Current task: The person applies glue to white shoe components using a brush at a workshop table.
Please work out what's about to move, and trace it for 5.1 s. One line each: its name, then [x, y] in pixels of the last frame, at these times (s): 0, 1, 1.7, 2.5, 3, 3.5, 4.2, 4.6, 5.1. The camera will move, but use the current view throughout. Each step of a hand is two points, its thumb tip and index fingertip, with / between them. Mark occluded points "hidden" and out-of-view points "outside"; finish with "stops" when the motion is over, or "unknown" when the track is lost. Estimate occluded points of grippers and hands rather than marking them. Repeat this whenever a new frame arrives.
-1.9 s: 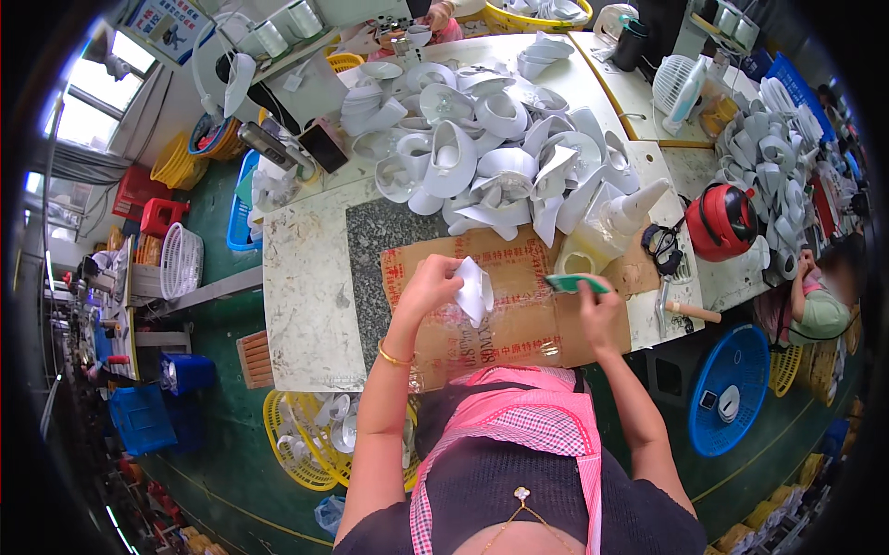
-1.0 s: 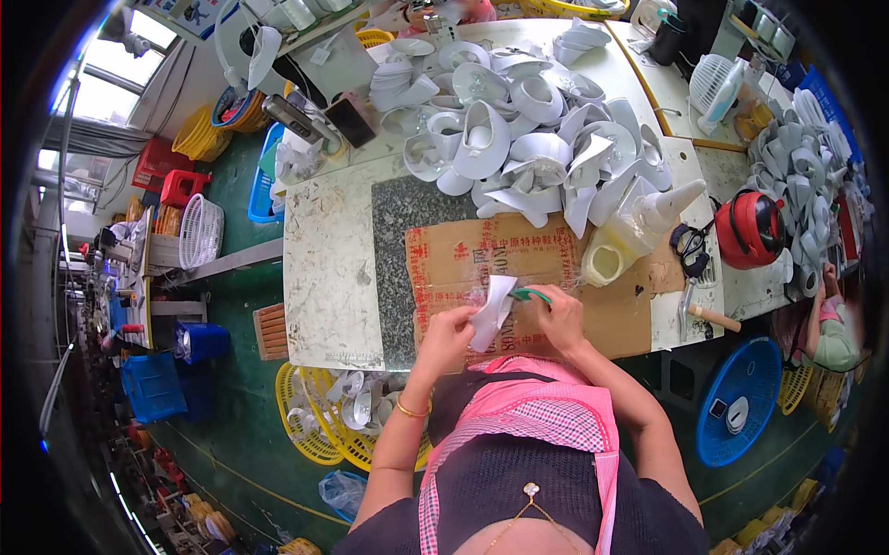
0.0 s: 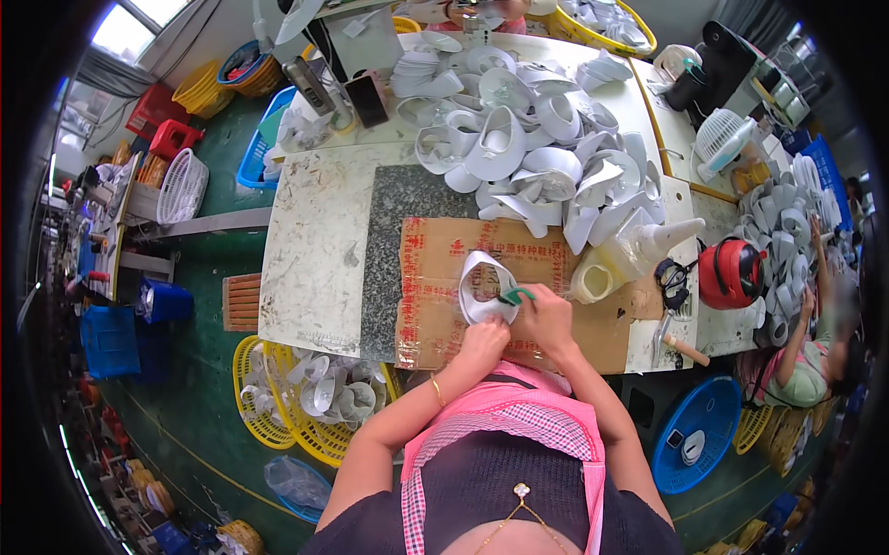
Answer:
green glue brush: [515, 296] [504, 308] [495, 301] [581, 306] [589, 306] [604, 291] [598, 311] [600, 309] [527, 281]
white shoe upper: [486, 289] [490, 291] [489, 290] [330, 346] hidden hidden hidden hidden hidden
white shoe upper: [496, 144] [496, 144] [496, 144] [496, 144] [496, 144] [492, 144] [447, 287] [487, 260] [493, 301]
left hand: [497, 335]/[498, 330] [494, 347]/[493, 348] [461, 309]/[453, 309] [310, 375]/[308, 378] [410, 257]/[409, 255] [498, 169]/[489, 158] [433, 261]/[442, 248] [473, 278]/[462, 259] [470, 304]/[484, 294]
right hand: [530, 292]/[526, 285] [512, 307]/[510, 299] [507, 298]/[507, 292] [589, 302]/[590, 301] [599, 308]/[596, 303] [609, 300]/[609, 289] [611, 308]/[606, 319] [609, 307]/[602, 315] [533, 288]/[531, 280]

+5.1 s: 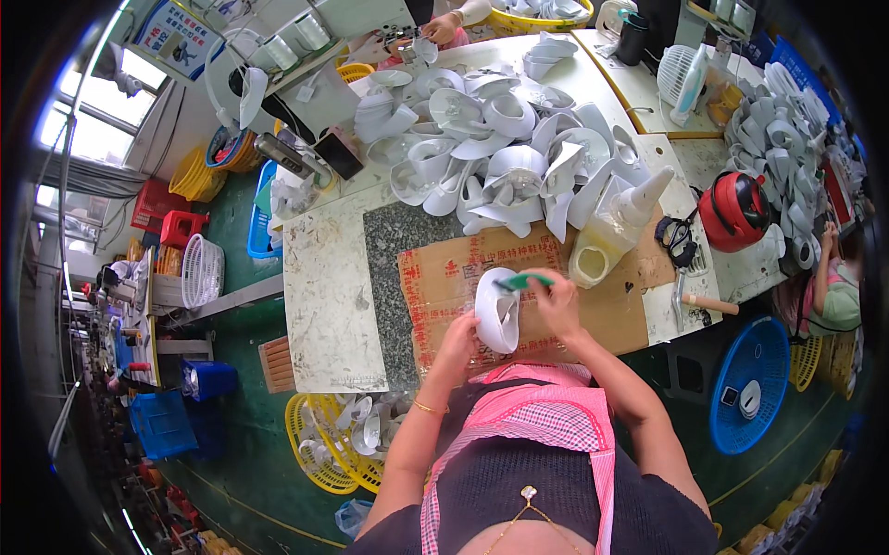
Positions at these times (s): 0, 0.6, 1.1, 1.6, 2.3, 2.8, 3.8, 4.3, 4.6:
green glue brush: [522, 282] [543, 317] [563, 304] [570, 292] [550, 264] [564, 304] [513, 271] [513, 302] [602, 266]
white shoe upper: [497, 309] [507, 299] [523, 291] [503, 274] [492, 276] [516, 306] [500, 303] [499, 306] [503, 315]
left hand: [478, 318]/[490, 305] [482, 306]/[504, 290] [519, 314]/[512, 275] [517, 304]/[506, 271] [515, 305]/[504, 276] [505, 306]/[505, 282] [497, 322]/[492, 304] [475, 309]/[481, 301] [479, 314]/[485, 310]
right hand: [529, 287]/[526, 280] [545, 328]/[533, 314] [573, 308]/[561, 296] [572, 300]/[564, 287] [567, 253]/[562, 251] [568, 312]/[557, 294] [524, 279]/[511, 266] [529, 308]/[515, 293] [605, 275]/[602, 263]

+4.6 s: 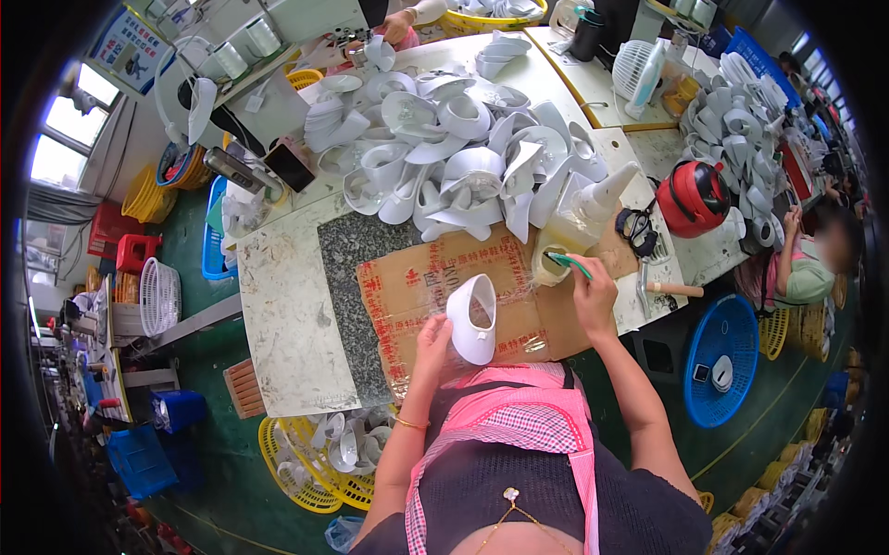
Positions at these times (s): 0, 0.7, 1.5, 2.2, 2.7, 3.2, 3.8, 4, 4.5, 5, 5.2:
green glue brush: [569, 264] [491, 273] [517, 294] [524, 296] [519, 282] [528, 318] [567, 298] [570, 294] [566, 286] [586, 270] [565, 273]
white shoe upper: [472, 319] [479, 318] [468, 308] [493, 284] [498, 271] [495, 311] [410, 334] [316, 413] hidden hidden hidden
left hand: [448, 320]/[454, 316] [467, 344]/[461, 319] [449, 327]/[453, 319] [471, 278]/[477, 265] [475, 250]/[483, 245] [471, 336]/[480, 324] [396, 363]/[393, 359] [329, 435]/[326, 431] [357, 347]/[336, 342] [450, 220]/[450, 222] [435, 255]/[434, 249]
right hand: [574, 272]/[569, 261] [497, 278]/[494, 272] [520, 293]/[518, 288] [531, 297]/[516, 286] [533, 292]/[521, 279] [527, 328]/[513, 316] [568, 299]/[567, 294] [577, 291]/[574, 290] [572, 286]/[570, 283] [589, 275]/[586, 264] [575, 274]/[571, 265]

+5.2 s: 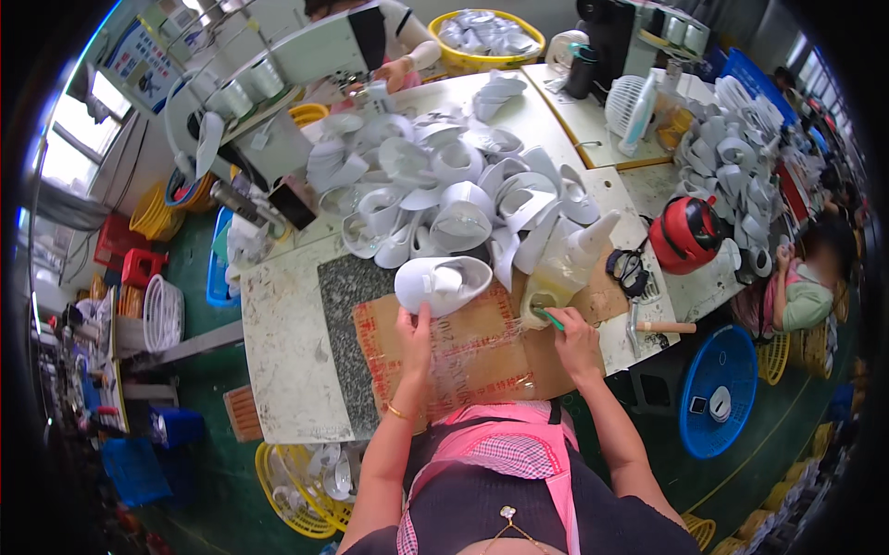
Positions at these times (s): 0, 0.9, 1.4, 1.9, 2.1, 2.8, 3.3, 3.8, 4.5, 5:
green glue brush: [550, 319] [488, 362] [462, 322] [463, 321] [475, 315] [506, 382] [490, 367] [513, 334] [571, 318] [533, 311]
white shoe upper: [442, 284] [440, 348] [447, 354] [460, 366] [459, 358] [466, 347] [444, 340] [445, 339] [475, 346] [468, 330]
left hand: [424, 303]/[423, 297] [424, 354]/[436, 351] [424, 359]/[432, 348] [435, 365]/[442, 351] [435, 361]/[442, 348] [442, 337]/[454, 331] [445, 357]/[452, 348] [438, 347]/[443, 331] [452, 346]/[467, 338] [478, 351]/[457, 318]
right hand: [560, 320]/[556, 311] [492, 360]/[482, 353] [466, 318]/[464, 322] [467, 321]/[465, 318] [475, 316]/[472, 310] [510, 387]/[499, 378] [505, 372]/[491, 361] [517, 334]/[513, 327] [577, 311]/[574, 319] [534, 314]/[530, 307]

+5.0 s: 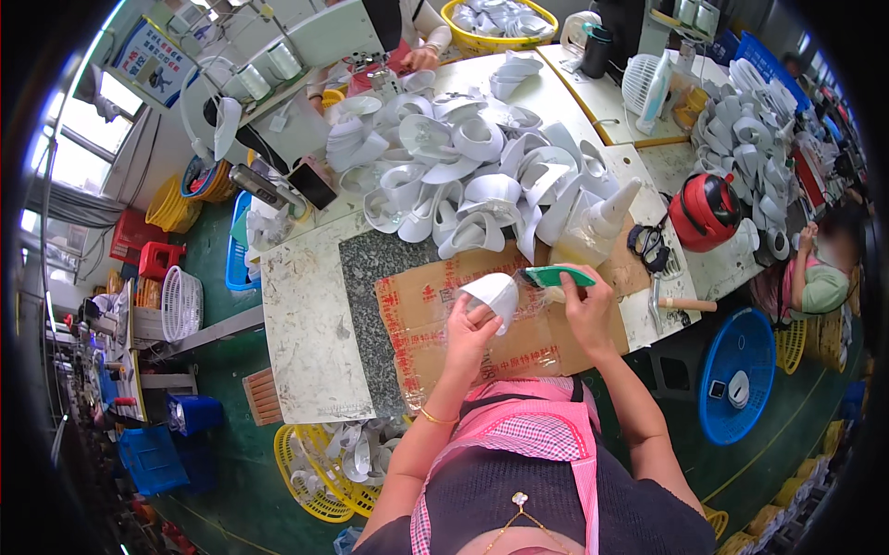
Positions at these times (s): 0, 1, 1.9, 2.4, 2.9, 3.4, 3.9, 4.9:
green glue brush: [557, 277] [531, 304] [511, 309] [514, 322] [495, 310] [584, 281] [480, 285] [484, 279]
white shoe upper: [492, 298] [498, 318] [486, 306] [472, 316] [469, 315] [466, 312] [460, 301] [454, 294]
left hand: [501, 320]/[481, 288] [473, 324]/[477, 307] [499, 329]/[500, 321] [467, 342]/[473, 330] [457, 337]/[463, 325] [454, 332]/[457, 320] [442, 305]/[450, 303] [432, 279]/[436, 282]
right hand: [558, 281]/[554, 273] [533, 313]/[520, 300] [523, 315]/[511, 305] [518, 319]/[516, 316] [507, 300]/[504, 293] [590, 284]/[586, 278] [493, 285]/[479, 279] [495, 279]/[480, 277]

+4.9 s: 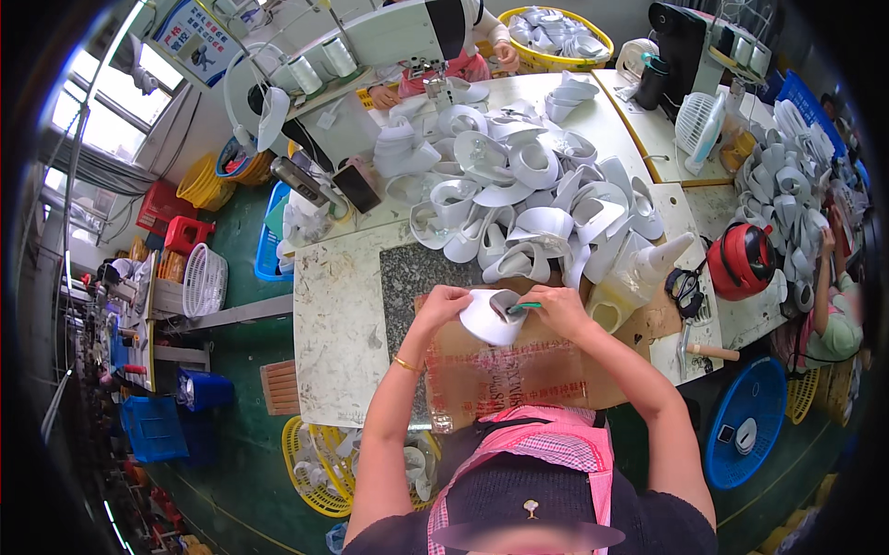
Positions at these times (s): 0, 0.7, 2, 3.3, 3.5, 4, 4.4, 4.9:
green glue brush: [525, 307] [552, 350] [583, 351] [634, 330] [609, 334] [516, 364] [524, 367] [562, 377]
white shoe upper: [492, 316] [518, 350] [343, 420] hidden hidden hidden hidden hidden
white shoe upper: [517, 264] [517, 264] [517, 264] [505, 364] [497, 372] [505, 387] stops
left hand: [472, 299]/[475, 302] [511, 369]/[508, 368] [355, 441]/[350, 438] [475, 372]/[488, 362] [467, 382]/[470, 362] [493, 393]/[495, 384] [495, 399]/[496, 385] [488, 396]/[490, 385]
right hand: [536, 307]/[522, 303] [556, 347]/[557, 346] [589, 347]/[584, 346] [640, 329]/[634, 337] [615, 331]/[612, 348] [521, 364]/[521, 359] [537, 359]/[536, 357] [565, 388]/[559, 377]

